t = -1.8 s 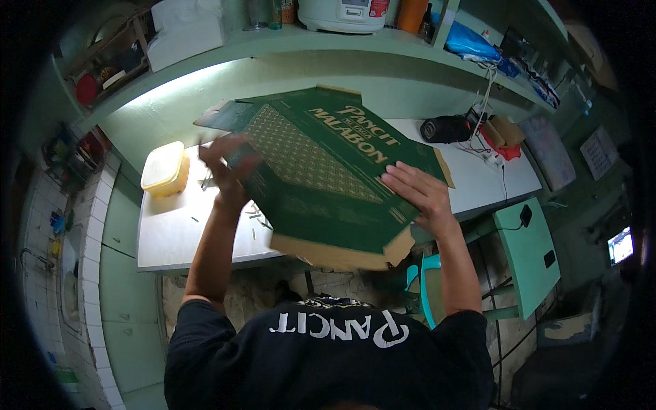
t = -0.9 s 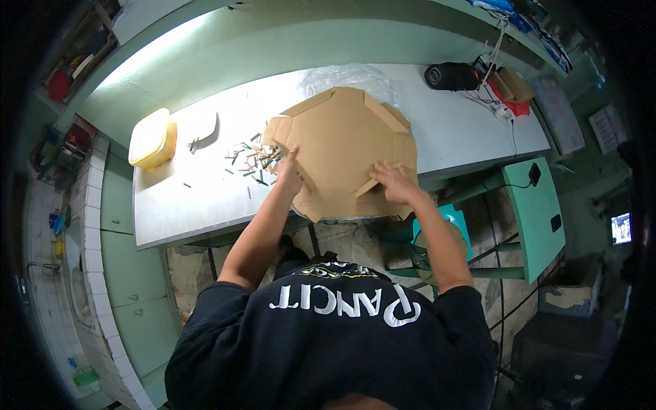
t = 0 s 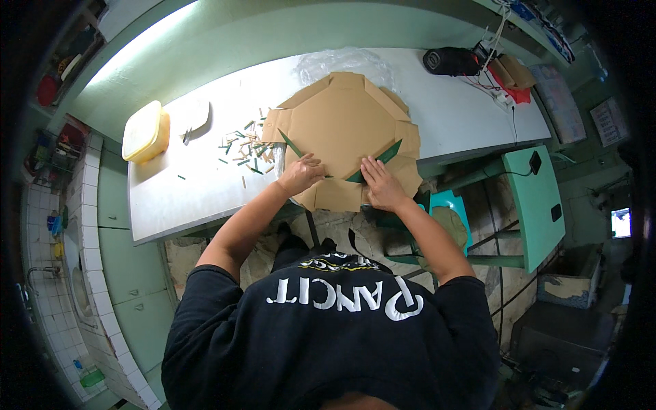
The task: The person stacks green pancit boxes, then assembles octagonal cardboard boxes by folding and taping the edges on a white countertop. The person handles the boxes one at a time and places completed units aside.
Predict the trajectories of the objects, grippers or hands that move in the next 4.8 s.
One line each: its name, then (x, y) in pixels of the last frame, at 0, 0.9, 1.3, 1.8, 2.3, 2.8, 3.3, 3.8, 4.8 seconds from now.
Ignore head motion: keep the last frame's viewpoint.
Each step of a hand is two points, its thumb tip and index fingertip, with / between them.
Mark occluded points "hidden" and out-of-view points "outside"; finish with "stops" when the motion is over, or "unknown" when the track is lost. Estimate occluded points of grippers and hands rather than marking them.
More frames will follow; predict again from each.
green octagonal cardboard box lid: (340, 133) (342, 127) (340, 127) (341, 129) (321, 93) (351, 120) (330, 136) (340, 137) (339, 134)
left hand: (322, 178)/(323, 172) (324, 169)/(322, 165) (330, 175)/(332, 162) (328, 180)/(328, 173) (301, 159)/(301, 154) (295, 159)/(291, 155) (260, 148)/(262, 148) (313, 186)/(318, 177) (318, 197)/(320, 179)
right hand: (367, 191)/(365, 165) (358, 172)/(365, 166) (354, 178)/(357, 162) (359, 182)/(357, 176) (337, 181)/(334, 162) (409, 152)/(408, 145) (380, 163)/(377, 157) (379, 177)/(373, 170) (361, 195)/(363, 169)

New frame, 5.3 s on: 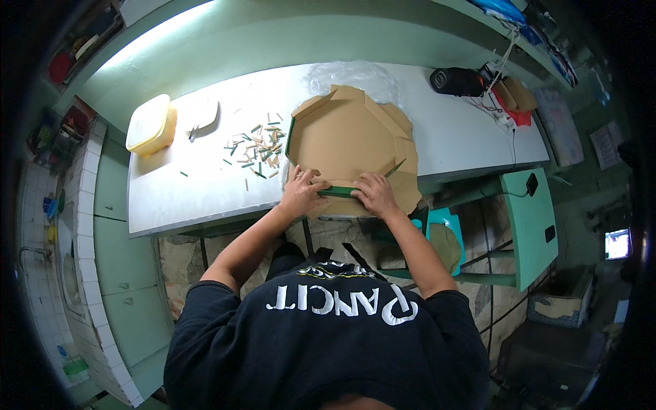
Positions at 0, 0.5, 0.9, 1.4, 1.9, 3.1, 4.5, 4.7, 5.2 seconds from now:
green octagonal cardboard box lid: (344, 142) (351, 134) (342, 110) (368, 135) (354, 132) (347, 145) (361, 115) (346, 98) (352, 129)
left hand: (327, 195)/(328, 185) (327, 188)/(322, 180) (304, 166)/(303, 160) (301, 158)/(304, 156) (267, 145)/(255, 133) (326, 190)/(326, 184) (333, 174)/(327, 164) (321, 160)/(319, 158) (303, 158)/(301, 152)
right hand: (355, 193)/(358, 182) (358, 196)/(359, 192) (367, 178)/(380, 157) (425, 172)/(422, 167) (390, 166)/(387, 162) (365, 208)/(369, 182) (362, 183)/(362, 179) (344, 184)/(342, 171) (400, 179)/(411, 152)

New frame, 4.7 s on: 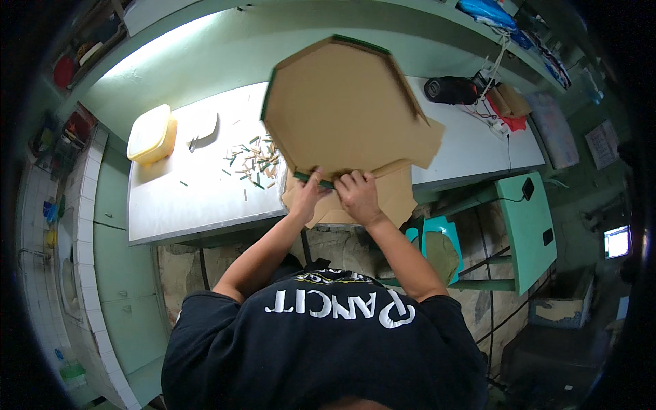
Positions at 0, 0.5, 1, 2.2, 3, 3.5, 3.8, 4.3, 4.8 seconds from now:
green octagonal cardboard box lid: (341, 110) (347, 140) (351, 154) (346, 158) (341, 153) (340, 150) (339, 152) (358, 126) (348, 135)
left hand: (317, 170)/(315, 168) (300, 169)/(298, 163) (285, 160)/(290, 157) (322, 204)/(323, 198) (318, 230)/(326, 195) (322, 190)/(321, 188) (323, 200)/(326, 188) (320, 184)/(312, 175) (298, 177)/(299, 170)
right hand: (340, 193)/(338, 181) (393, 186)/(404, 160) (395, 189)/(393, 183) (365, 205)/(365, 197) (365, 227)/(368, 193) (357, 187)/(361, 185) (355, 199)/(357, 188) (351, 194)/(351, 190) (413, 174)/(424, 154)

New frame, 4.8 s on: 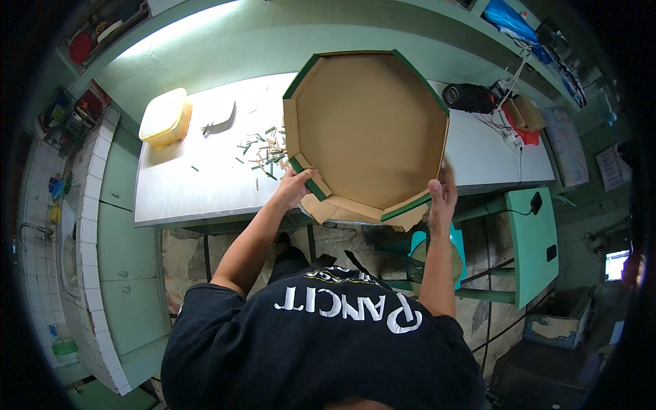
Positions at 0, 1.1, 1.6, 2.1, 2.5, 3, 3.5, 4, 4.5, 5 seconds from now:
green octagonal cardboard box lid: (367, 133) (466, 156) stops
larger octagonal cardboard box: (333, 212) (333, 212) (356, 159) (340, 162) (341, 163) (341, 146) (365, 99) (364, 67) (351, 112) (341, 159)
left hand: (312, 171)/(314, 163) (272, 155)/(271, 149) (289, 162)/(289, 162) (274, 167)/(274, 163) (284, 163)/(279, 170) (283, 158)/(287, 144) (311, 117)/(296, 108) (254, 83)/(225, 63) (309, 143)/(301, 126) (303, 201)/(310, 186)
right hand: (430, 178)/(441, 159) (481, 193)/(473, 192) (413, 171)/(414, 173) (398, 176)/(404, 169) (396, 171)/(403, 170) (406, 162)/(405, 160) (426, 113)/(449, 102) (439, 94)/(435, 88) (413, 110)/(427, 90) (380, 206)/(373, 195)

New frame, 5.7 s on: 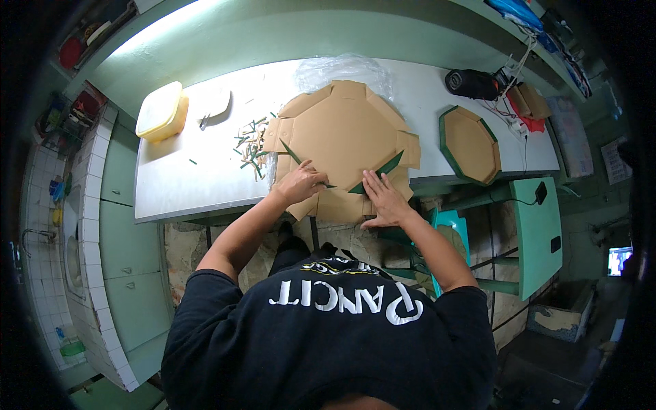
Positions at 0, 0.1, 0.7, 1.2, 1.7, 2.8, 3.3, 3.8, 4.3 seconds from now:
larger octagonal cardboard box: (342, 142) (342, 143) (343, 137) (344, 134) (328, 97) (346, 143) (340, 144) (338, 142) (339, 138)
left hand: (324, 189)/(323, 184) (323, 190)/(325, 184) (328, 181)/(327, 174) (328, 188)/(325, 180) (295, 160)/(294, 154) (267, 141)/(265, 141) (308, 189)/(312, 180) (317, 188)/(318, 182) (315, 184)/(316, 175)
right hand: (364, 218)/(366, 179) (365, 223)/(366, 179) (360, 179)/(361, 173) (359, 192)/(360, 188) (355, 178)/(363, 153) (381, 174)/(383, 167) (368, 192)/(364, 184) (356, 208)/(359, 181) (355, 181)/(360, 174)

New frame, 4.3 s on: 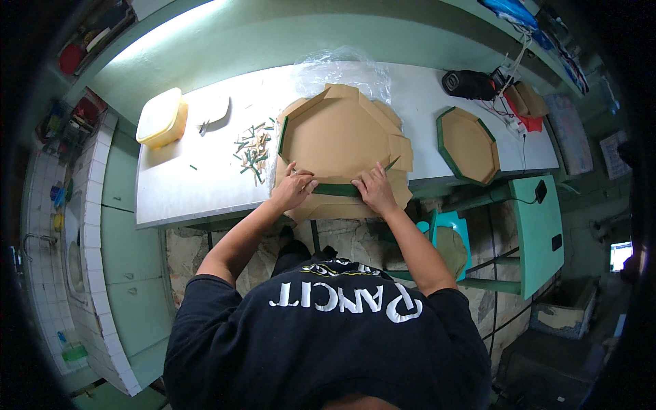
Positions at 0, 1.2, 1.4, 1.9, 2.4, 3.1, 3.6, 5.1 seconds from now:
larger octagonal cardboard box: (337, 141) (340, 120) (357, 126) (361, 145) (341, 151) (338, 146) (340, 145) (337, 111)
left hand: (314, 188)/(316, 179) (292, 162)/(294, 158) (302, 166)/(303, 159) (287, 152)/(294, 151) (306, 190)/(311, 177) (320, 193)/(320, 189) (318, 211)/(323, 189) (312, 170)/(313, 168)
right hand: (354, 184)/(359, 177) (398, 167)/(432, 143) (423, 162)/(426, 149) (413, 174)/(412, 168) (390, 191)/(393, 186) (364, 196)/(361, 184) (362, 223)/(363, 186) (335, 192)/(336, 183)

